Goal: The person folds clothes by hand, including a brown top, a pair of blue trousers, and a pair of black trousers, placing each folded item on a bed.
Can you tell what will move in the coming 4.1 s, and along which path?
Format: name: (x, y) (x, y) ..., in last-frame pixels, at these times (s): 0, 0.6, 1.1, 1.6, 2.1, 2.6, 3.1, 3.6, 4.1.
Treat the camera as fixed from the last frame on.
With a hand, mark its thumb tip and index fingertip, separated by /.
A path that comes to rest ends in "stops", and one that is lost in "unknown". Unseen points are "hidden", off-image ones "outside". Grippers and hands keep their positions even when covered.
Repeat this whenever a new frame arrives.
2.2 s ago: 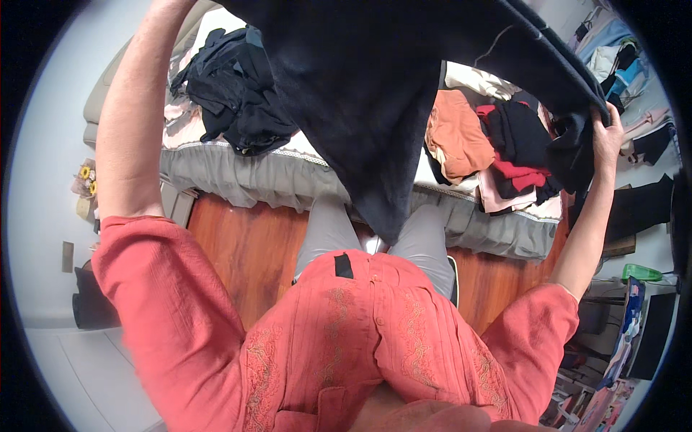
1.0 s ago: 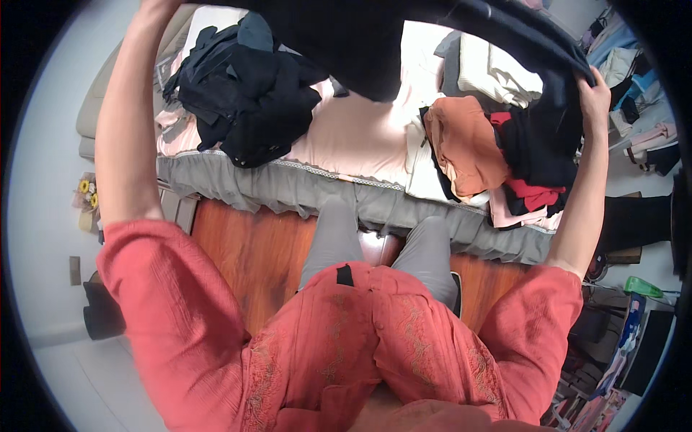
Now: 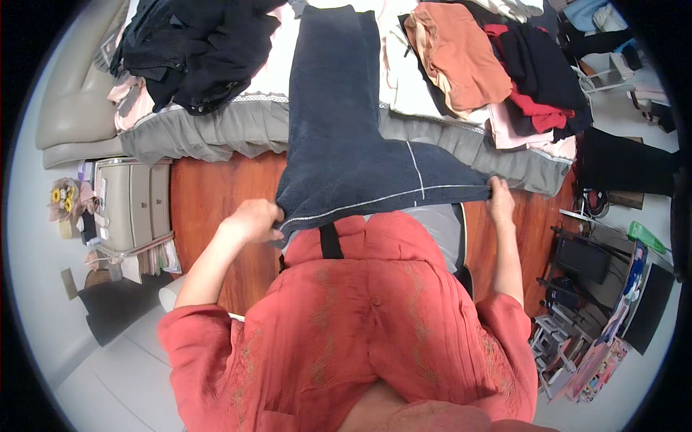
dark blue top with white seams: (346, 146) (341, 136) (342, 134) (327, 109) (331, 131) (324, 134) (327, 133) (325, 134) (320, 127)
left hand: (279, 228)/(280, 215) (378, 209)/(386, 175) (374, 200)/(370, 174) (342, 211)/(342, 195) (273, 183)/(282, 200) (256, 169)/(269, 165) (248, 167)/(249, 165) (235, 162)/(235, 158) (328, 190)/(331, 171)
right hand: (491, 194)/(492, 183) (464, 182)/(459, 191) (507, 172)/(513, 163) (319, 171)/(296, 139) (340, 195)/(327, 177) (325, 191)/(314, 181) (305, 216)/(296, 206) (303, 211)/(295, 197) (324, 232)/(307, 216)

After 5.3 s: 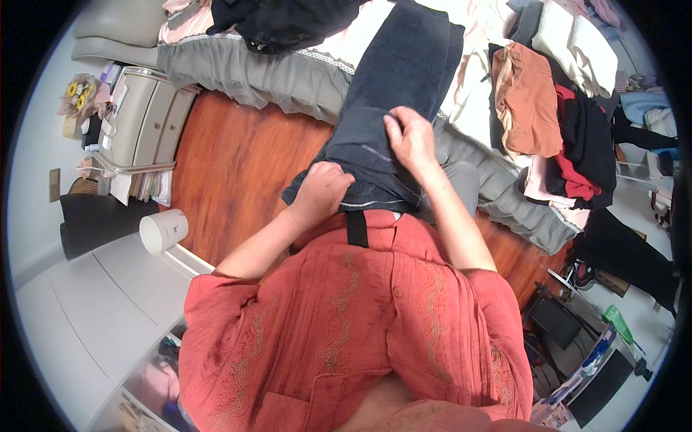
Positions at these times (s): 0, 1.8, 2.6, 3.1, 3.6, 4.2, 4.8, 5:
left hand: (346, 185)/(350, 177) (340, 164)/(338, 159) (337, 157)/(334, 148) (344, 154)/(341, 152) (344, 159)/(341, 156) (350, 166)/(347, 130) (301, 215)/(306, 165) (296, 219)/(299, 176)
right hand: (388, 119)/(392, 116) (383, 118)/(387, 114) (386, 128)/(393, 122) (386, 129)/(393, 123) (384, 125)/(390, 119) (391, 159)/(394, 134) (411, 209)/(403, 176) (400, 203)/(392, 167)

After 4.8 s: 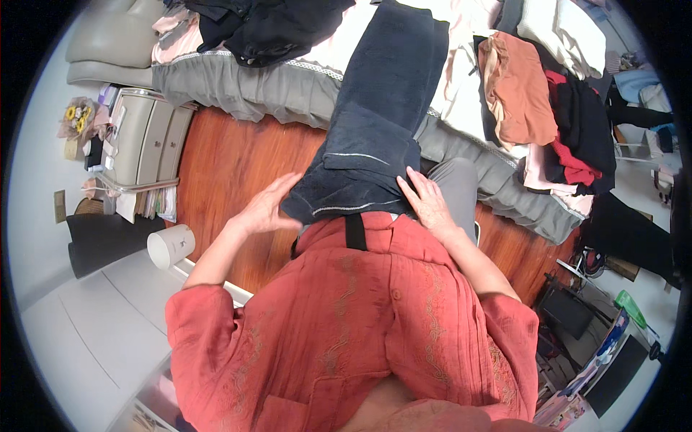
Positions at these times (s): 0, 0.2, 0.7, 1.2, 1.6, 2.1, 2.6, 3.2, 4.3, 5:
dark blue top with white seams: (377, 121) (376, 119) (377, 120) (372, 119) (372, 105) (390, 80) (387, 79) (408, 59) (387, 87) (375, 99)
left hand: (301, 222)/(301, 174) (296, 227)/(296, 184) (287, 199)/(298, 177) (302, 209)/(310, 176) (307, 129)/(312, 114) (354, 78)/(328, 65) (352, 92)/(345, 92) (377, 25)/(366, 31) (353, 79)/(361, 90) (332, 95)/(344, 105)
right hand: (410, 209)/(399, 176) (398, 204)/(387, 168) (398, 188)/(382, 164) (401, 184)/(384, 157) (421, 151)/(402, 133) (428, 104)/(441, 91) (412, 102)/(420, 98) (449, 62)/(455, 64) (432, 116)/(416, 121) (411, 109)/(400, 109)

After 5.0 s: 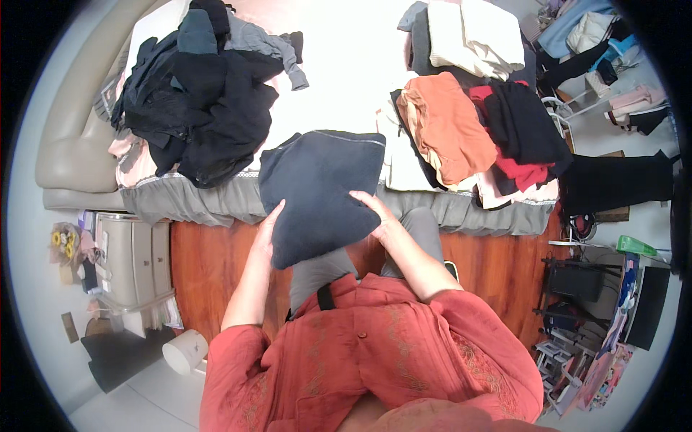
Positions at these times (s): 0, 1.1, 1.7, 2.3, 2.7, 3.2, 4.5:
dark blue top with white seams: (321, 192) (326, 136) (332, 163) (322, 195) (325, 221) (322, 223) (315, 237)
left hand: (283, 201)/(297, 204) (299, 133)/(300, 138) (302, 185)/(302, 184) (292, 225)/(288, 220) (295, 256)/(296, 250) (277, 217)/(285, 216) (268, 237)/(277, 235)
right hand: (354, 192)/(346, 194) (361, 138)/(360, 139) (366, 182)/(363, 184) (356, 217)/(354, 219) (363, 243)/(358, 243) (361, 208)/(357, 210) (354, 235)/(347, 232)

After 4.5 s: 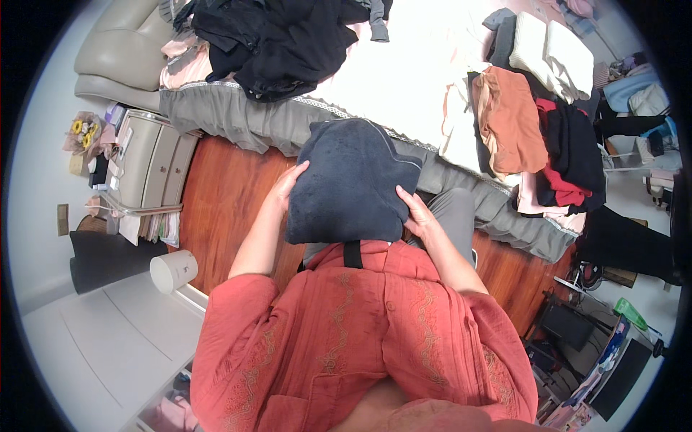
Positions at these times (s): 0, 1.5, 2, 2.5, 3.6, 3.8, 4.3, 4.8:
dark blue top with white seams: (350, 184) (449, 30) stops
black fleece-lined trousers: (297, 49) (297, 49) (297, 49) (293, 50) (369, 97) (362, 108) (373, 139) (378, 131)
left hand: (307, 165)/(315, 167) (406, 18)/(395, 7) (299, 71)/(268, 59) (319, 72)/(305, 85) (423, 165)/(425, 176) (408, 126)/(415, 135) (365, 202)/(369, 189) (320, 133)/(330, 136)
right hand: (396, 188)/(388, 185) (497, 39)/(515, 36) (410, 143)/(411, 127) (405, 181)/(406, 166) (409, 168)/(403, 160) (407, 184)/(399, 173) (449, 173)/(433, 165) (459, 163)/(448, 159)

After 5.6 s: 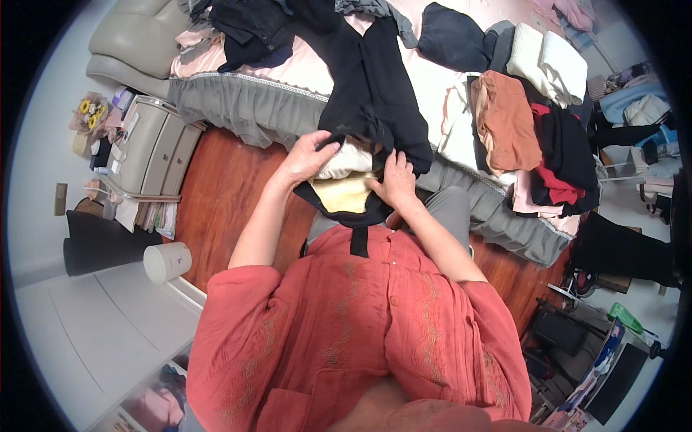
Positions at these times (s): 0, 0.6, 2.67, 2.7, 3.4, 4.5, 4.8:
black fleece-lined trousers: (373, 119) (374, 138) (376, 160) (375, 161) (354, 156) (257, 129) (132, 146)
left hand: (338, 146)/(340, 145) (350, 198)/(350, 177) (347, 224)/(359, 192) (347, 225)/(359, 193) (308, 232)/(327, 222) (129, 151)/(131, 132) unknown
right hand: (373, 181)/(395, 150) (409, 208)/(414, 199) (470, 237)/(462, 242) (469, 234)/(462, 241) (440, 222)/(434, 199) (407, 207)/(402, 189) (402, 209)/(397, 195)

